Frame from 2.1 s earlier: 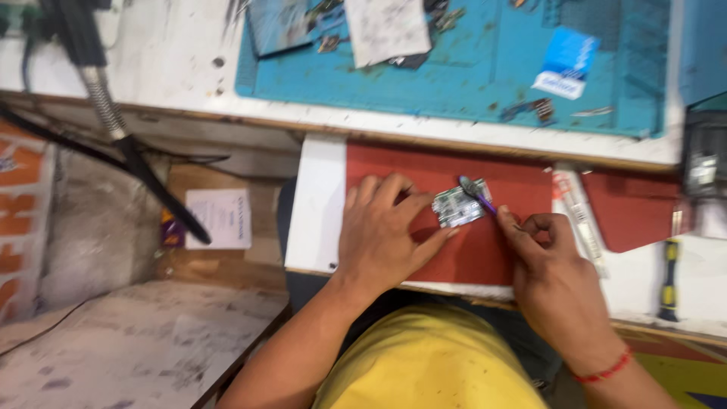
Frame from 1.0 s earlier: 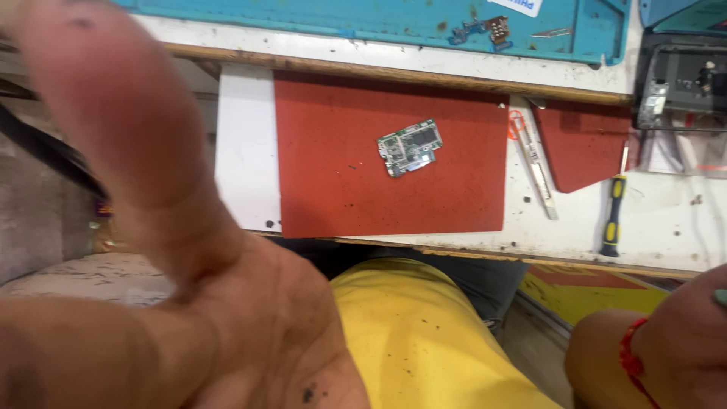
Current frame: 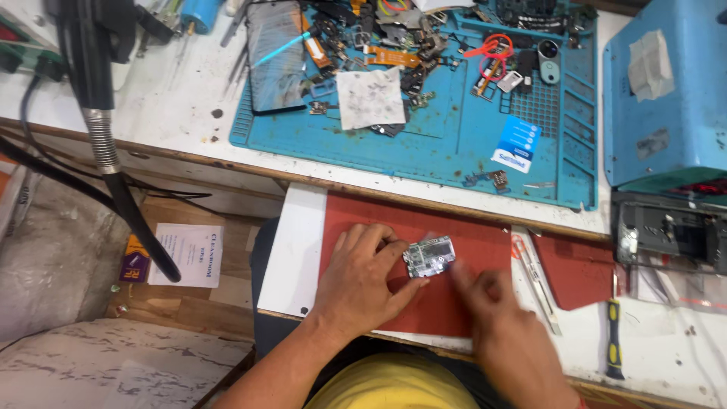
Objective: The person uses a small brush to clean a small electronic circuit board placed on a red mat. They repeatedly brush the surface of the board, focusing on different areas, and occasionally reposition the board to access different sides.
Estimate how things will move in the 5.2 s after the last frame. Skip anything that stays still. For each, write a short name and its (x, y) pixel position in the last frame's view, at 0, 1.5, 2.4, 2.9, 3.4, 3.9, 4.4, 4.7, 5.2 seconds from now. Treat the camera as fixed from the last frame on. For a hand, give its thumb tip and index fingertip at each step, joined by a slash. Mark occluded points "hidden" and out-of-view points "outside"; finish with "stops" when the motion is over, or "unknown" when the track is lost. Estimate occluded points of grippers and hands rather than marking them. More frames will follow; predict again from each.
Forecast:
small green circuit board: (429, 257) (421, 275) (422, 274) (424, 271) (427, 274) (423, 272) (418, 268) (421, 267) (426, 263)
purple toothbrush: (450, 261) (435, 276) (410, 277) (423, 295) (430, 294) (442, 271) (435, 251) (441, 264) (417, 271)
left hand: (423, 285)/(406, 245) (412, 300)/(385, 257) (409, 306)/(389, 252) (413, 304)/(395, 262) (416, 302)/(395, 260) (416, 300)/(386, 263) (417, 294)/(390, 261) (417, 299)/(396, 266) (417, 299)/(397, 266)
right hand: (486, 312)/(460, 258) (479, 331)/(441, 282) (460, 333)/(429, 281) (473, 329)/(441, 279) (471, 333)/(441, 283) (480, 329)/(446, 270) (476, 315)/(451, 262) (474, 320)/(451, 268) (470, 312)/(434, 259)

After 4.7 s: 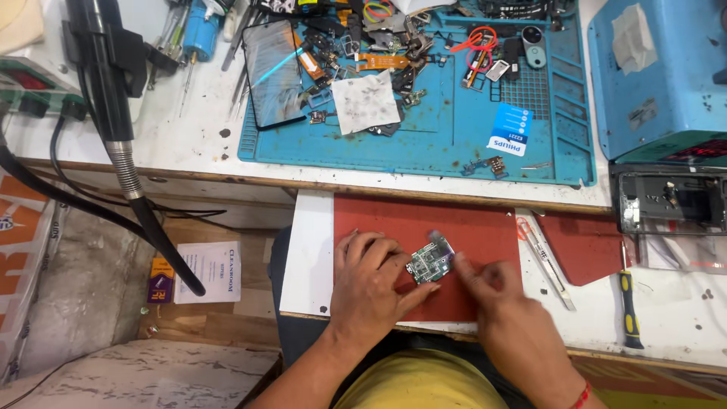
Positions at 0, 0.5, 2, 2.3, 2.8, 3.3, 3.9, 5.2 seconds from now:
purple toothbrush: (451, 257) (428, 266) (459, 244) (433, 285) (442, 271) (446, 262) (456, 250) (454, 260)
left hand: (430, 292)/(406, 262) (430, 293)/(408, 262) (430, 289)/(405, 257) (429, 289)/(407, 255) (433, 291)/(411, 247) (435, 291)/(412, 250) (432, 288)/(407, 258) (435, 287)/(409, 257)
right hand: (488, 308)/(461, 259) (484, 301)/(443, 253) (498, 297)/(461, 250) (492, 319)/(450, 266) (492, 317)/(449, 266) (490, 320)/(459, 264) (493, 301)/(464, 255) (492, 311)/(456, 257)

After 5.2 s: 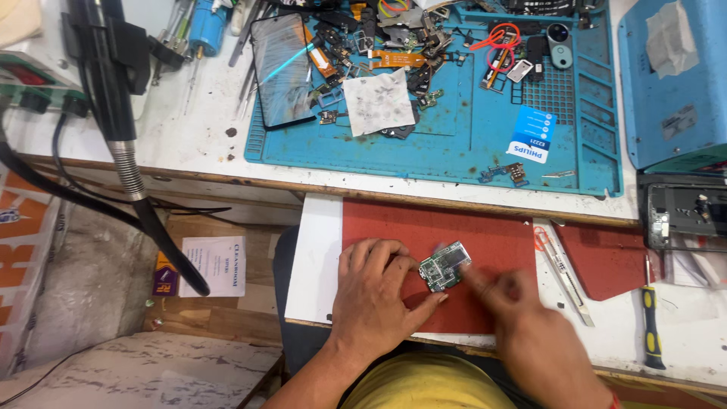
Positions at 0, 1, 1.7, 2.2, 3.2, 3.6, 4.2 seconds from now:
purple toothbrush: (459, 269) (451, 271) (436, 269) (470, 271) (461, 281) (469, 254) (454, 278)
left hand: (439, 299)/(413, 266) (440, 301)/(417, 263) (439, 304)/(417, 257) (441, 302)/(417, 262) (442, 295)/(418, 261) (438, 295)/(417, 261) (441, 294)/(420, 251)
right hand: (497, 324)/(461, 267) (499, 320)/(466, 265) (490, 318)/(450, 269) (506, 321)/(472, 268) (515, 328)/(473, 273) (509, 310)/(472, 260) (508, 323)/(461, 271)

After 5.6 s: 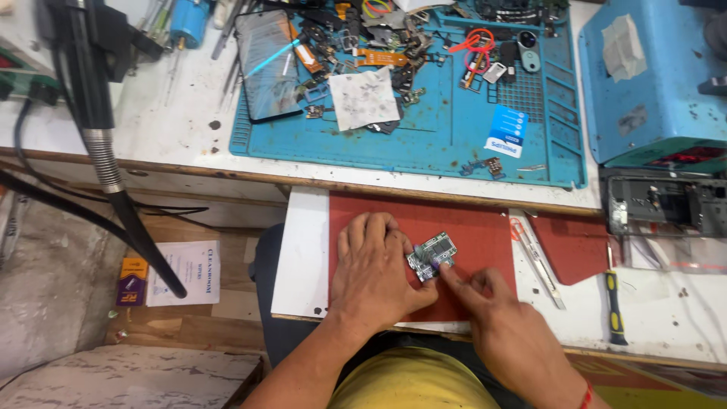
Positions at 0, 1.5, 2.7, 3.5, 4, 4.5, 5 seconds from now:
small green circuit board: (432, 256) (437, 245) (434, 239) (441, 239) (440, 252) (446, 253) (448, 253)
purple toothbrush: (435, 266) (464, 237) (418, 260) (465, 243) (456, 240) (448, 256) (456, 256)
left hand: (430, 283)/(403, 247) (428, 276)/(411, 244) (425, 279)/(407, 232) (442, 280)/(411, 229) (443, 277)/(413, 243) stops
right hand: (483, 305)/(453, 252) (503, 289)/(471, 238) (476, 307)/(433, 261) (498, 288)/(473, 243) (492, 286)/(464, 243) (491, 292)/(461, 247) (491, 295)/(462, 250)

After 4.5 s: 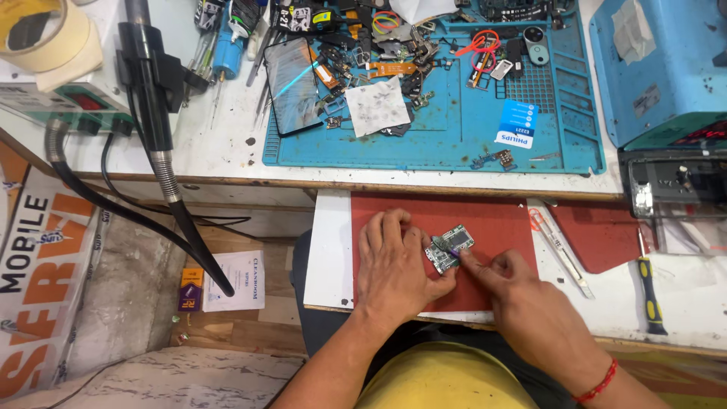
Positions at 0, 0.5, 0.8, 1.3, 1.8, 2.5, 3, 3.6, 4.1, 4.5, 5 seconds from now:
small green circuit board: (448, 249) (450, 249) (450, 250) (450, 246) (452, 239) (452, 258) (442, 254) (443, 247) (436, 253) stops
purple toothbrush: (456, 253) (463, 253) (472, 235) (457, 249) (461, 259) (424, 277) (419, 281) (422, 283) (427, 294) (404, 275) (426, 286)
left hand: (450, 271)/(421, 243) (449, 272)/(420, 242) (449, 271)/(420, 242) (453, 267)/(421, 239) (453, 267)/(422, 239) (420, 263)/(439, 269) (413, 312)/(413, 291) (405, 311)/(414, 284) (408, 316)/(412, 292) (400, 311)/(403, 282) (418, 315)/(419, 291)
right hand: (500, 287)/(467, 244) (500, 290)/(468, 246) (499, 285)/(474, 242) (500, 287)/(470, 241) (510, 298)/(470, 246) (456, 288)/(465, 246) (462, 264)/(439, 241) (453, 268)/(450, 233) (447, 272)/(447, 234) (448, 274)/(443, 233) (449, 265)/(439, 239)

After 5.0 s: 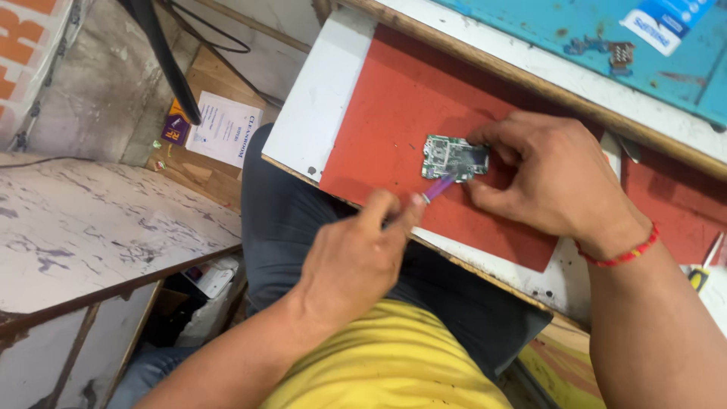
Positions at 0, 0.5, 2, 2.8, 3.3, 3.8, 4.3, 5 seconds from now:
purple toothbrush: (429, 195) (430, 204) (420, 182) (407, 167) (413, 177) (424, 191) (410, 177) (407, 159)
left hand: (401, 226)/(417, 198) (392, 226)/(417, 194) (380, 216)/(405, 181) (378, 203)/(398, 175) (377, 205)/(402, 178) (384, 209)/(404, 182) (370, 205)/(398, 173) (372, 198)/(396, 167)

